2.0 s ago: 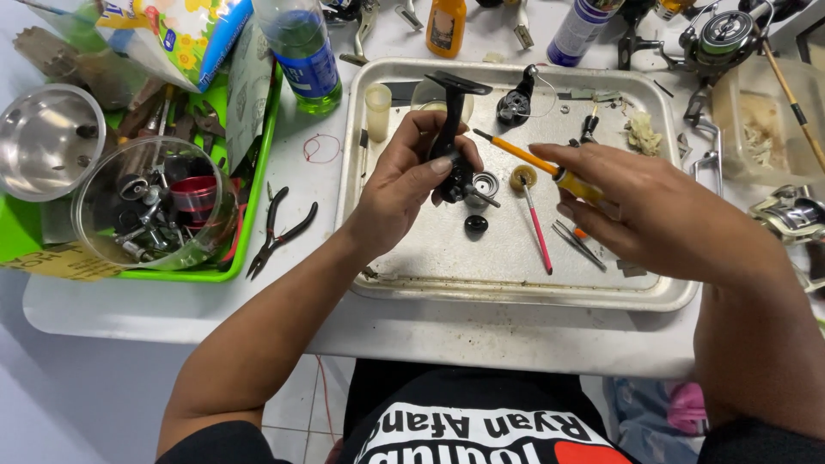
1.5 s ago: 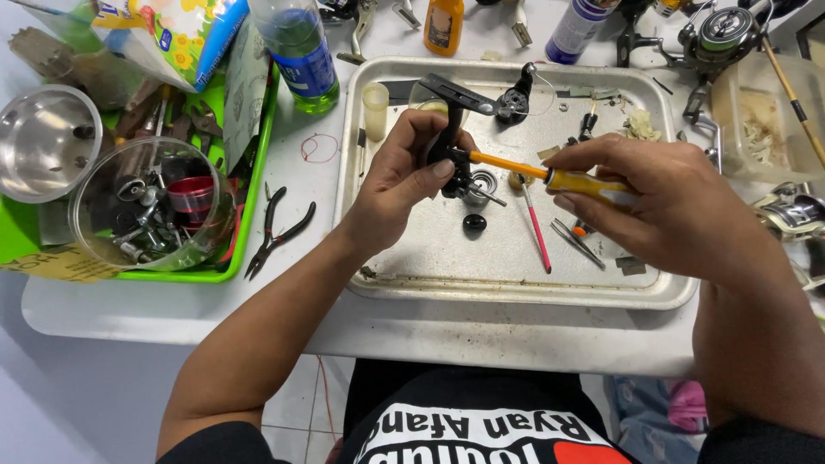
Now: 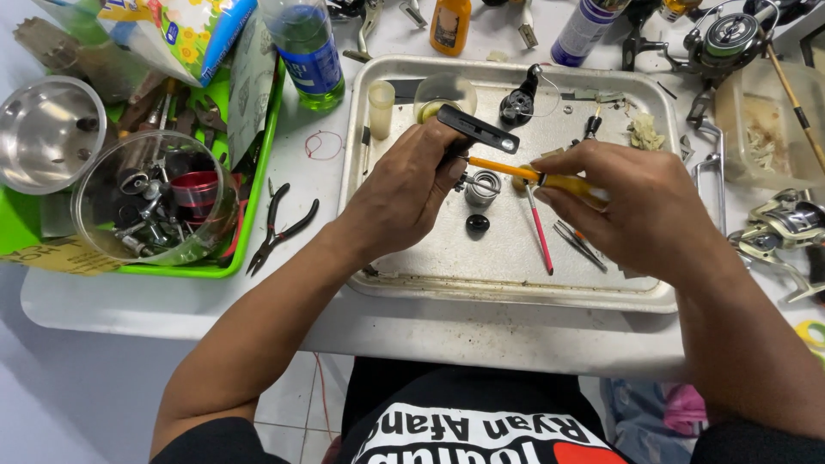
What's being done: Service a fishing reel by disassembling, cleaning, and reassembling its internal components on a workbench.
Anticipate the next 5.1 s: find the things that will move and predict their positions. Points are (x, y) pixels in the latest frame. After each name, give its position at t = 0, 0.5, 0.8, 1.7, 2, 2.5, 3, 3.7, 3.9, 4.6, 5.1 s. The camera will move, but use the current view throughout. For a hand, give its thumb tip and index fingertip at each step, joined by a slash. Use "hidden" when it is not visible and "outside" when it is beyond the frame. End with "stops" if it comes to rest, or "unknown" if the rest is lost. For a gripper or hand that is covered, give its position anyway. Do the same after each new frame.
black fishing reel body: (459, 146) (447, 147) (447, 146) (439, 143) (437, 140) (437, 143) (439, 147) (433, 142) stops
yellow and white screwdriver: (557, 180) (566, 170) (565, 154) (568, 157) (563, 166) (564, 173) (563, 167) (559, 171) (553, 169) (551, 148) (551, 148)
left hand: (461, 160)/(466, 150) (457, 158)/(451, 156) (460, 173)/(464, 151) (454, 162)/(453, 161) (454, 161)/(450, 158) (454, 166)/(452, 160) (455, 169)/(454, 153) (458, 165)/(463, 153) (455, 160)/(460, 149) (447, 158)/(452, 137) (449, 159)/(450, 141)
right hand: (543, 201)/(542, 170) (614, 169)/(612, 123) (608, 152)/(630, 110) (641, 133)/(619, 131) (617, 167)/(613, 156) (609, 187)/(614, 168) (624, 149)/(608, 156) (636, 194)/(620, 146) (603, 185)/(632, 138) (585, 160)/(622, 107) (629, 120)/(591, 125)

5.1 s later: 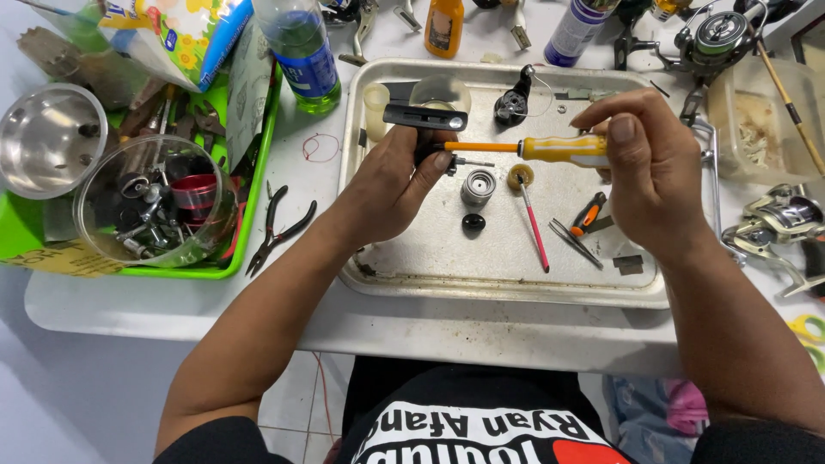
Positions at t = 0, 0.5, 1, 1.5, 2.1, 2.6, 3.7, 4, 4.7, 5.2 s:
left hand: (445, 162)/(446, 143) (442, 154)/(444, 140) (440, 154)/(445, 143) (440, 156)/(444, 132) (442, 157)/(450, 139) (444, 158)/(445, 144) (451, 167)/(443, 163) (446, 162)/(455, 151) stops
right hand: (619, 121)/(584, 126) (585, 145)/(599, 111) (606, 117)/(583, 119) (576, 148)/(601, 104) (579, 156)/(604, 107) (601, 126)/(585, 120) (589, 157)/(616, 102) (581, 165)/(609, 114) (604, 158)/(612, 101) (585, 151)/(607, 113)

